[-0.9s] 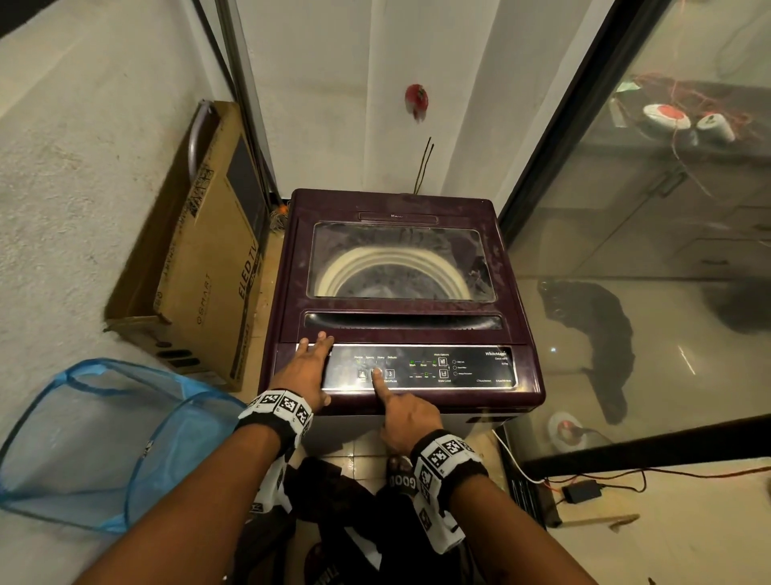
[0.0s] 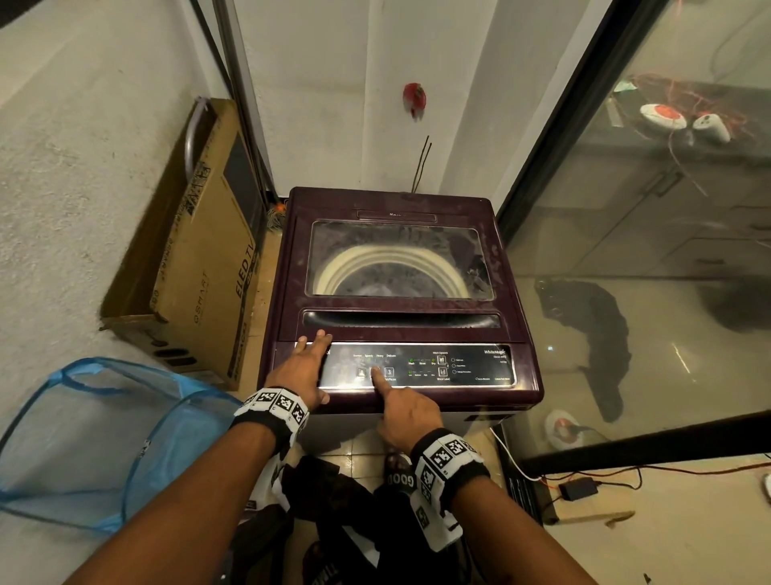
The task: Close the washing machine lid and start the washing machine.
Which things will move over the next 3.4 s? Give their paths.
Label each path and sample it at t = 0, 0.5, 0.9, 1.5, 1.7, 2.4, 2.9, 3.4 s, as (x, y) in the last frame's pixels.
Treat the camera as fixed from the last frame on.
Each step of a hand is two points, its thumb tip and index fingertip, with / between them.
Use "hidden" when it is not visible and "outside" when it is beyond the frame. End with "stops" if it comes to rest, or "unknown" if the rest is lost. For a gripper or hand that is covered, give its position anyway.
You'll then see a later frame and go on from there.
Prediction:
left hand: (325, 400)/(328, 332) (325, 401)/(328, 333) (324, 402)/(328, 334) (324, 401)/(325, 327) (324, 400)/(323, 325) (324, 398)/(321, 323) (326, 395)/(322, 322) (346, 363)/(328, 311)
right hand: (381, 417)/(376, 362) (382, 419)/(375, 363) (396, 413)/(389, 357) (397, 418)/(390, 363) (400, 416)/(388, 363) (402, 412)/(391, 363) (417, 402)/(413, 352) (439, 359)/(438, 352)

